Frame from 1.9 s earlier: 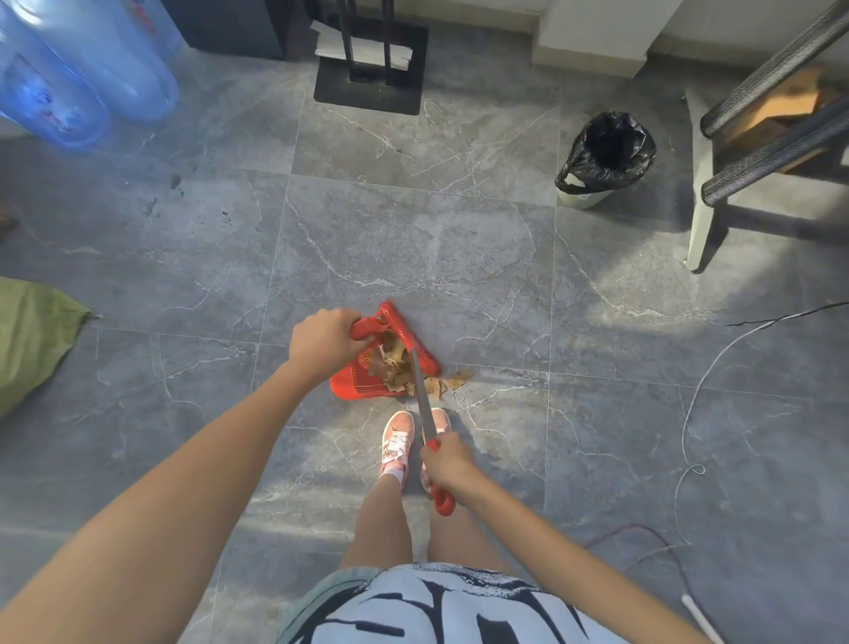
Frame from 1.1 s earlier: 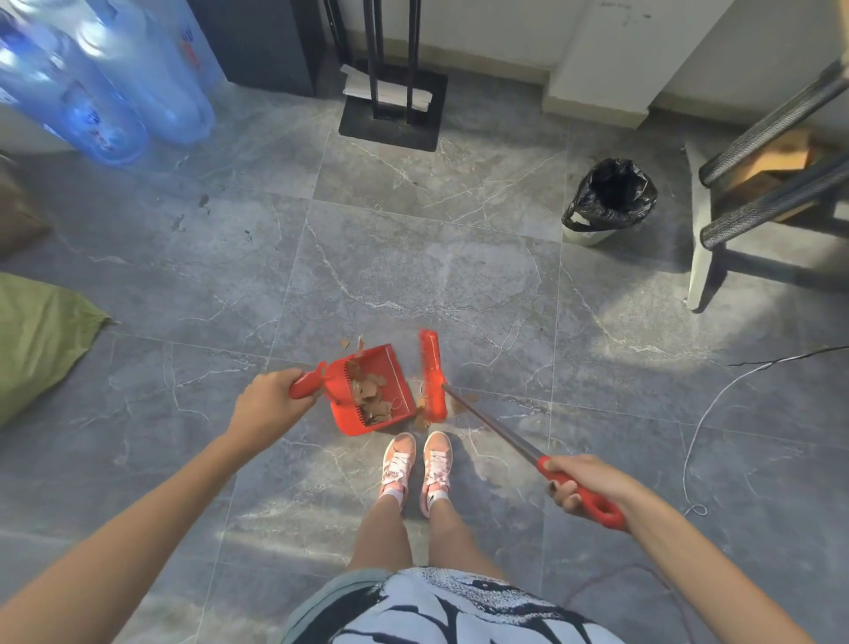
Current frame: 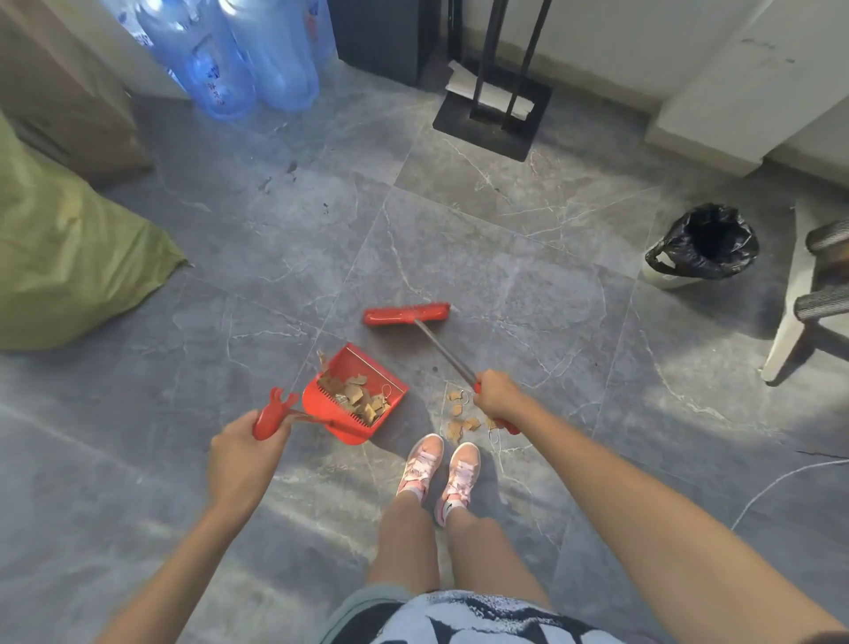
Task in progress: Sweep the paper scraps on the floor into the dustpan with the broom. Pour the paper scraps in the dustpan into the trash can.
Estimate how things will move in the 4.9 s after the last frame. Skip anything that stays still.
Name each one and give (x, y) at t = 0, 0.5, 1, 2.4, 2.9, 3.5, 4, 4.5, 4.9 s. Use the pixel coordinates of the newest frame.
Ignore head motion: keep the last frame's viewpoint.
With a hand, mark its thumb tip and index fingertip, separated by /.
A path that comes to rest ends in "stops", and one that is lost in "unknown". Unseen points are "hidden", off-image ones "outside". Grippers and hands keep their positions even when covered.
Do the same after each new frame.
red broom with metal handle: (446, 353) (524, 437) (586, 527) (560, 529) (505, 518) (480, 578) outside (648, 528) (733, 469)
red long-handled dustpan: (353, 396) (385, 438) (433, 484) (445, 467) (436, 462) (418, 476) (426, 496) (507, 441) (655, 382)
brown paper scraps: (357, 398) (387, 441) (436, 489) (447, 473) (440, 469) (424, 479) (434, 505) (512, 451) (665, 398)
left hand: (287, 415)/(279, 436) (300, 453)/(292, 476) (378, 488)/(355, 515) (407, 461)/(378, 472) (410, 461)/(383, 472) (387, 496)/(367, 502) (363, 510)/(330, 549) (445, 392)/(426, 420) (581, 322)/(554, 355)
right hand: (481, 394)/(476, 396) (620, 522)/(597, 499) (651, 631)/(650, 631) (559, 594)/(546, 593) (490, 586)/(483, 587) outside outside (663, 619)/(662, 604) (745, 584)/(730, 535)

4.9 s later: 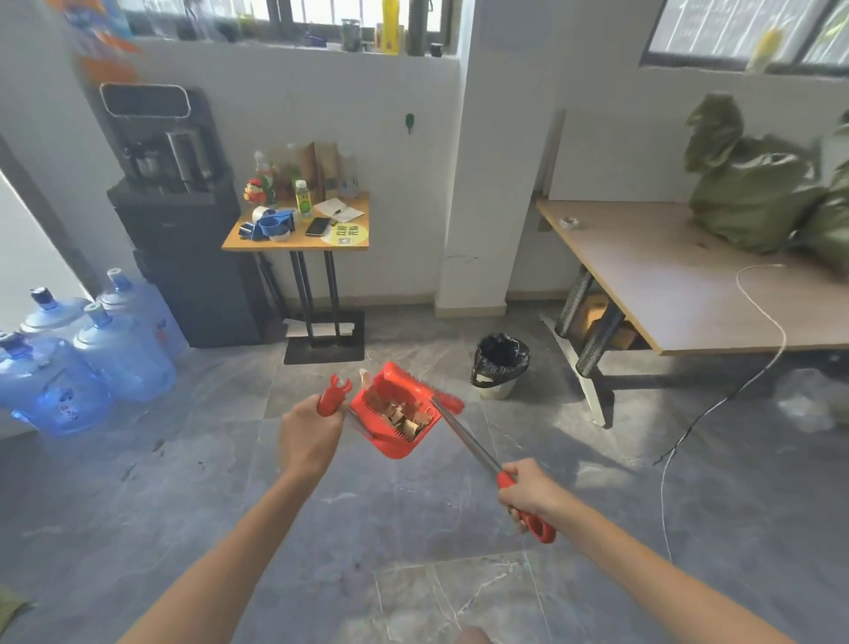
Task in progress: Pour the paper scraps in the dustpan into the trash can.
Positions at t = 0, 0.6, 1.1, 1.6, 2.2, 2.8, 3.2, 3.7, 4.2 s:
red broom with metal handle: (471, 444) (531, 377) (540, 325) (538, 273) (570, 256) (577, 265) (566, 279) stops
red long-handled dustpan: (393, 413) (466, 342) (485, 298) (485, 246) (516, 229) (530, 240) (528, 250) (524, 252) (522, 246)
brown paper scraps: (402, 418) (466, 355) (484, 311) (484, 262) (514, 246) (525, 255) (526, 265) (523, 267) (520, 262)
left hand: (344, 402)/(339, 423) (419, 319)/(415, 333) (443, 270)/(435, 279) (453, 217)/(444, 226) (491, 205)/(479, 207) (509, 245)/(503, 240) (518, 298)/(509, 294) (511, 291)/(498, 292) (506, 280)/(494, 278)
right hand: (509, 501)/(497, 483) (570, 416)/(557, 405) (577, 356)/(570, 347) (562, 293)/(559, 291) (588, 272)/(586, 272) (591, 281)/(587, 282) (573, 297)/(570, 300) (574, 301)/(574, 300) (587, 300)/(590, 298)

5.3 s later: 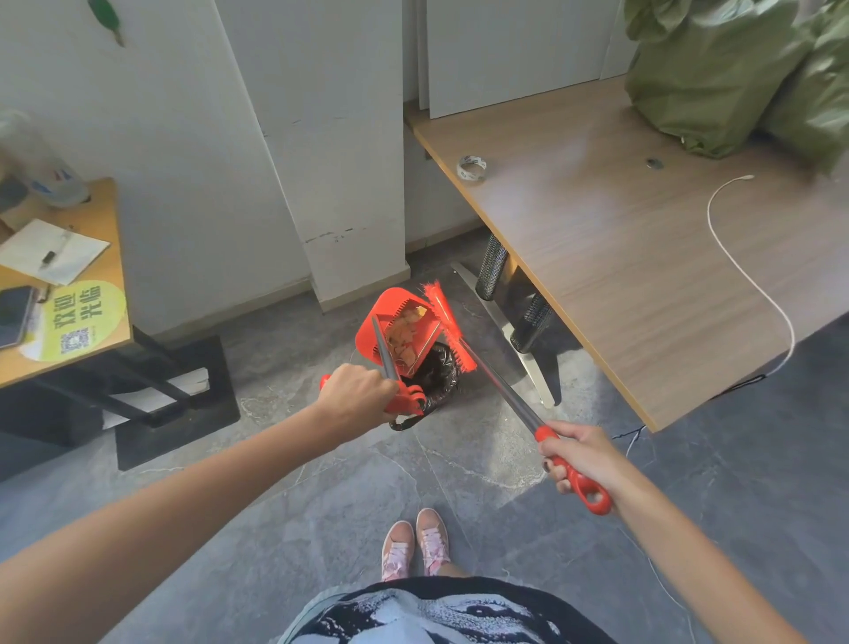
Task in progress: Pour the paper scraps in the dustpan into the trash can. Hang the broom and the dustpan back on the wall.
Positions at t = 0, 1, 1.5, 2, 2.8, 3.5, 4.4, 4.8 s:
red broom with metal handle: (504, 390) (510, 392) (508, 400) (512, 388) (415, 329) (266, 358) (242, 332) (202, 323)
red long-handled dustpan: (399, 333) (403, 335) (401, 337) (404, 331) (311, 324) (207, 358) (211, 351) (206, 350)
brown paper scraps: (405, 336) (420, 343) (425, 377) stops
left hand: (398, 398)/(383, 387) (391, 406)/(375, 398) (395, 408)/(379, 398) (397, 396)/(380, 385) (291, 315)/(265, 333) (202, 356)/(186, 374) (202, 366)/(209, 354) (219, 369)/(225, 360)
right hand: (540, 454)/(531, 426) (538, 449)/(527, 431) (533, 454)/(528, 429) (539, 437)/(528, 426) (455, 361)/(453, 354) (290, 379)/(287, 369) (259, 348)/(261, 343) (206, 339)/(211, 333)

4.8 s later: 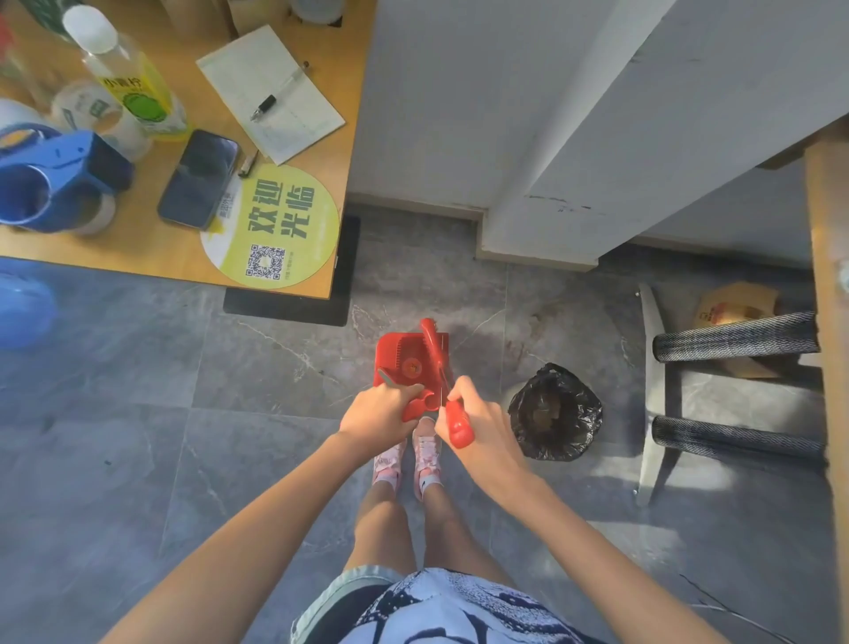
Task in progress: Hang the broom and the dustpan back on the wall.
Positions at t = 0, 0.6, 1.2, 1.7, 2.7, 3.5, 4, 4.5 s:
red broom with metal handle: (444, 381) (427, 388) (415, 392) (424, 391) (554, 133) outside outside outside
red long-handled dustpan: (407, 368) (395, 370) (394, 368) (398, 370) (453, 298) (494, 112) (468, 75) (464, 76)
left hand: (416, 413)/(422, 393) (413, 416)/(416, 393) (423, 417)/(421, 398) (431, 405)/(425, 393) (530, 140)/(498, 117) outside outside (487, 6)/(477, 4)
right hand: (442, 412)/(451, 406) (438, 415)/(452, 417) (428, 422)/(440, 425) (441, 409)/(456, 414) outside outside outside outside

